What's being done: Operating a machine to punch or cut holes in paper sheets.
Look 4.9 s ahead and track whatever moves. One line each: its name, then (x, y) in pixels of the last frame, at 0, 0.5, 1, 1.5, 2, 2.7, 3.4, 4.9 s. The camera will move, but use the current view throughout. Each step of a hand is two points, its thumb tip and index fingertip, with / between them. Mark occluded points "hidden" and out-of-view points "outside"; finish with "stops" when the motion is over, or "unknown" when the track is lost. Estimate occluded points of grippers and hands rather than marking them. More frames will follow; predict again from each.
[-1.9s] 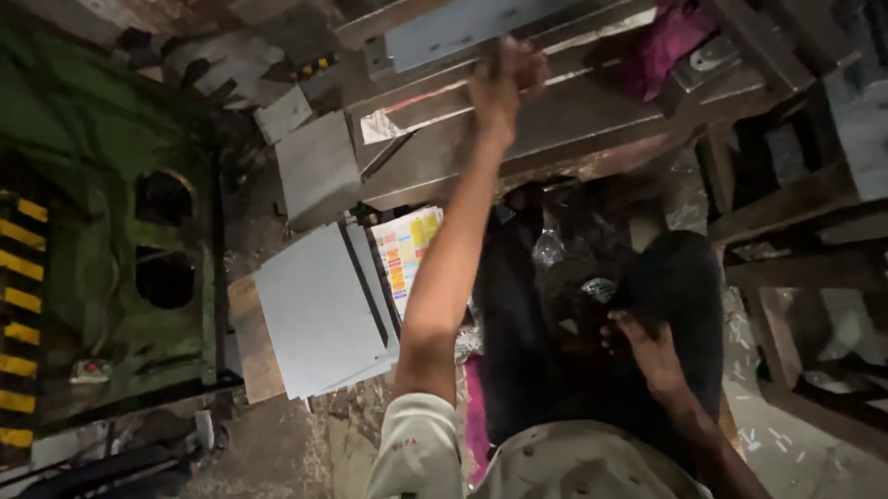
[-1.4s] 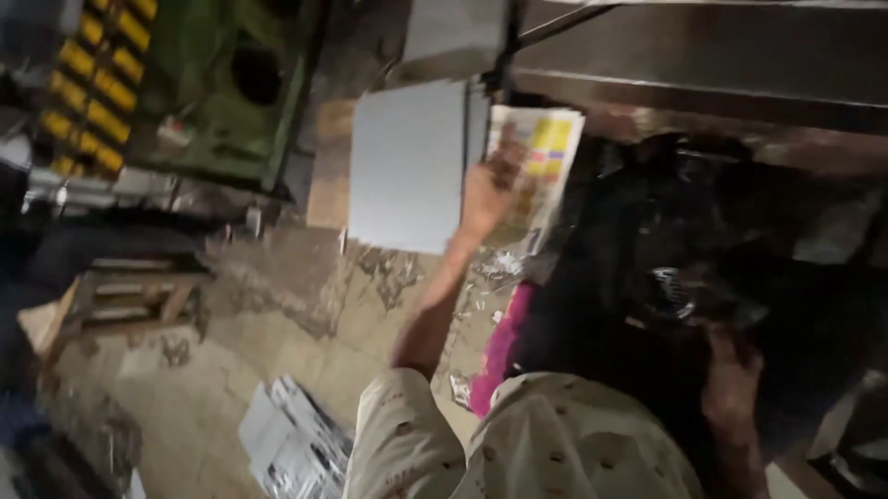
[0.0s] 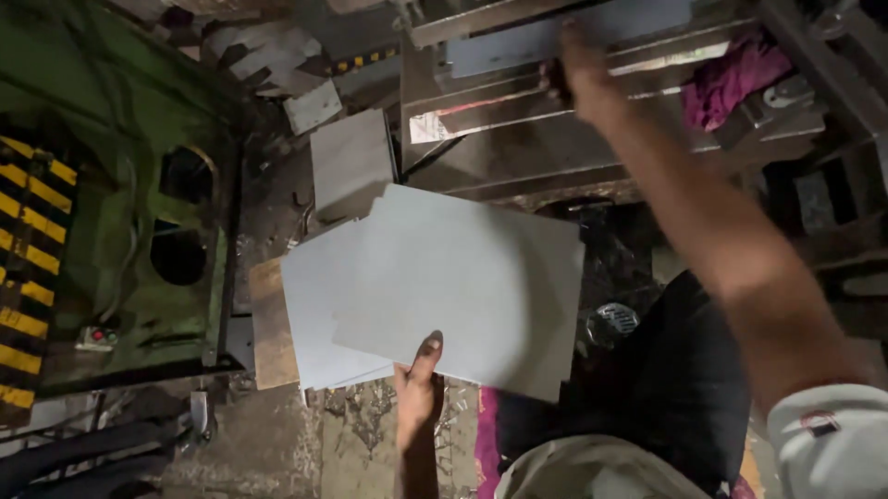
grey notched sheet: (569, 33) (694, 229) (757, 308) (667, 316) (716, 323) outside hidden hidden
grey notched sheet: (465, 291) (486, 207) (561, 43) (559, 25) stops
left hand: (437, 360)/(439, 341) (485, 276)/(486, 262) (545, 73)/(545, 74) (544, 37)/(558, 53) (588, 72)/(596, 74) (596, 308)/(595, 301) (587, 313)/(587, 307) (595, 313)/(593, 307)
right hand: (567, 25)/(541, 71) (666, 337)/(699, 314) (708, 403)/(746, 387) (695, 389)/(676, 387) (681, 419)/(702, 387) outside outside outside

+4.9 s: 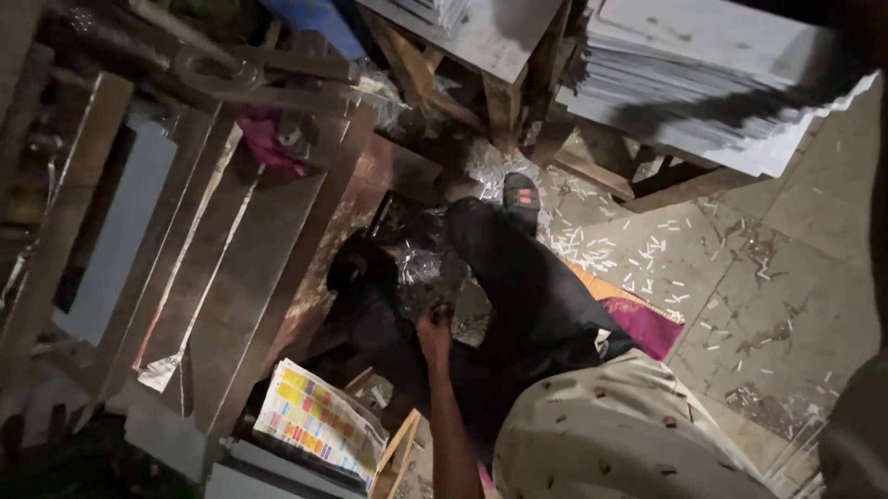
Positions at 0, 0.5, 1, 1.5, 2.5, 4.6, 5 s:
grey notched sheet: (118, 233) hidden hidden hidden (328, 247) hidden hidden
grey notched sheet: outside outside outside outside (292, 399) hidden hidden
left hand: (444, 308)/(441, 302) (440, 307)/(433, 301) (278, 460)/outside outside (360, 435)/(336, 426) (260, 494)/(259, 485) (330, 455)/outside

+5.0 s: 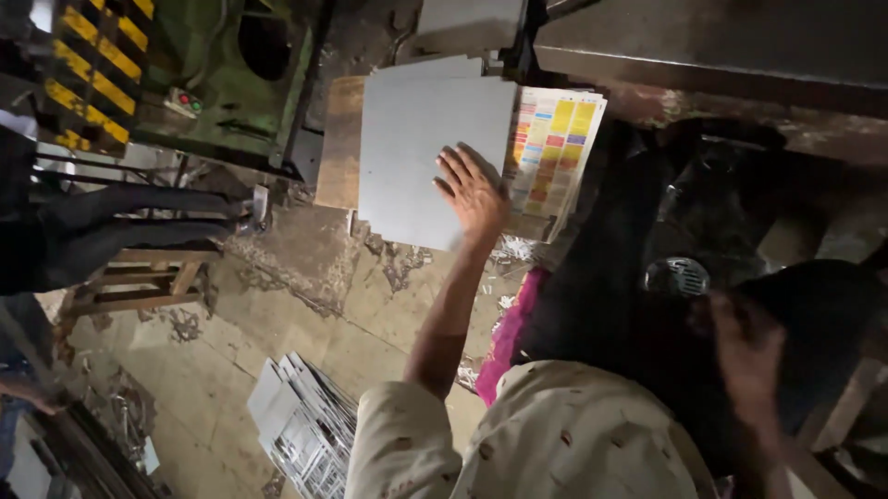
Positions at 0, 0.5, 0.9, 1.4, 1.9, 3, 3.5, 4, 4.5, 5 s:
grey notched sheet: hidden hidden outside outside (869, 315) outside hidden hidden hidden hidden
grey notched sheet: (434, 159) (386, 99) (587, 212) (781, 38) outside outside outside outside outside outside
grey notched sheet: hidden hidden (429, 153) (429, 153) (429, 153) (429, 153) (429, 153) (384, 117) (599, 213) (721, 72)
left hand: (511, 177)/(450, 152) (345, 180)/(331, 164) (515, 253)/(521, 233) (643, 162)/(659, 121) outside (646, 242)/(651, 229) (532, 161)/(465, 128) (375, 176)/(373, 151) (543, 250)/(532, 218) (642, 151)/(645, 148)
right hand: (715, 298)/(707, 293) outside/(870, 31) outside (797, 352)/(878, 362) (808, 405)/(799, 392) outside (757, 320)/(744, 311) (845, 181)/(807, 194) outside (793, 318)/(856, 313)

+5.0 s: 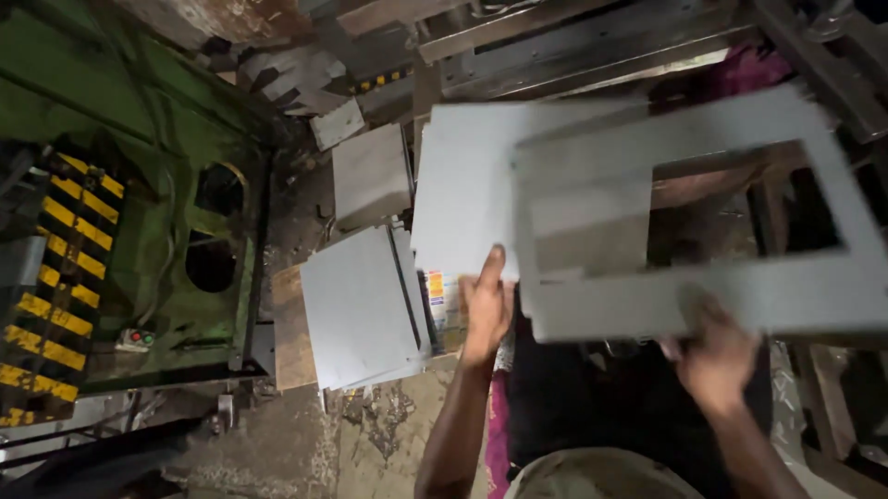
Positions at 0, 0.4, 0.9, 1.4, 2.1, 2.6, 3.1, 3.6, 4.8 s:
grey notched sheet: (687, 219) (748, 289) (801, 330) outside hidden hidden hidden hidden hidden
grey notched sheet: (520, 187) (560, 60) (574, 45) (574, 45) hidden hidden (606, 46) (702, 235) (781, 320)
grey notched sheet: (359, 306) (359, 306) (359, 306) (359, 306) (359, 306) (380, 303) (479, 316) (531, 190) (578, 48)
left hand: (496, 251)/(501, 247) (532, 103)/(527, 119) (596, 103)/(603, 106) (614, 306)/(620, 302) (427, 283)/(371, 280) (375, 334)/(376, 331) (440, 361)/(431, 338) (510, 268)/(496, 248) (573, 65)/(586, 70)
right hand: (670, 330)/(699, 309) (776, 418)/(759, 402) (776, 427)/(795, 415) outside (673, 350)/(663, 355) (630, 257)/(620, 266) (603, 46)/(574, 79) (689, 342)/(718, 328) (777, 410)/(737, 411)

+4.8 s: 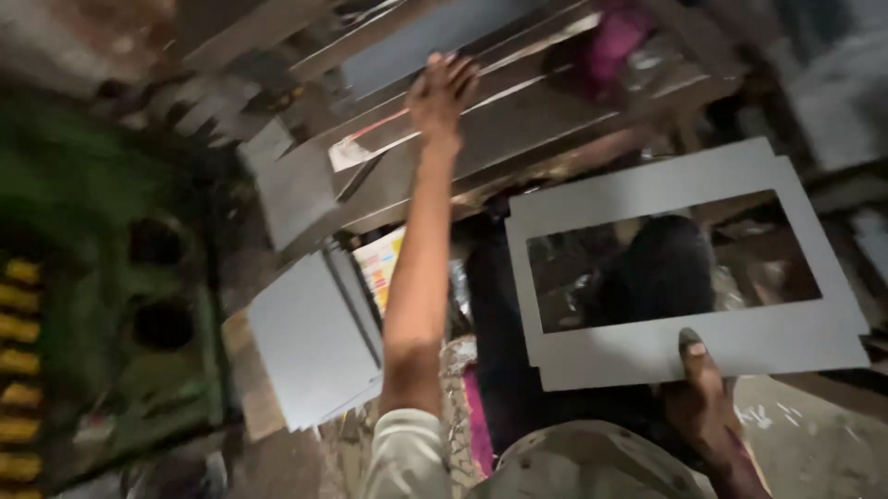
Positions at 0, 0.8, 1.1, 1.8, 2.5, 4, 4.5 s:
grey notched sheet: (437, 37) (416, 53) hidden hidden (480, 61) outside outside
grey notched sheet: (312, 340) (312, 340) (312, 340) (232, 362) (418, 272) (453, 34) (453, 34)
left hand: (436, 56)/(452, 58) (501, 304)/(502, 289) (312, 285)/(288, 295) (220, 400)/(239, 412) (405, 339)/(402, 330) (537, 219)/(544, 215) (508, 287)/(511, 276)
right hand: (691, 346)/(662, 353) outside (673, 301)/(659, 311) (532, 192)/(537, 191) (497, 118)/(512, 118) outside outside

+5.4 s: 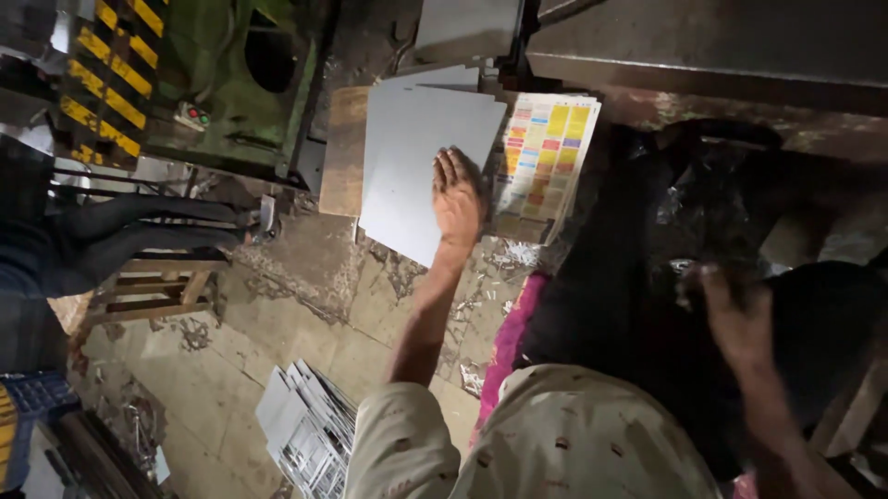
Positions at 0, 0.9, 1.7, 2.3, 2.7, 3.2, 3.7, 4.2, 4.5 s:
grey notched sheet: hidden hidden outside outside (876, 300) outside outside hidden hidden
grey notched sheet: (430, 169) (457, 174) (578, 188) outside outside outside outside hidden hidden
grey notched sheet: hidden (431, 143) (431, 143) (431, 143) (431, 143) (431, 143) (431, 143) (431, 143) (451, 168)
left hand: (479, 174)/(447, 147) (494, 193)/(481, 164) (511, 230)/(520, 217) (682, 50)/(695, 41) outside (878, 37)/outside (687, 215)/(694, 211) (482, 93)/(420, 85) (523, 183)/(482, 148)
right hand: (703, 268)/(689, 269) (657, 277)/(649, 278) outside (795, 369)/(867, 376) (840, 393)/(813, 372) outside outside (798, 374)/(790, 336) (727, 302)/(709, 302)

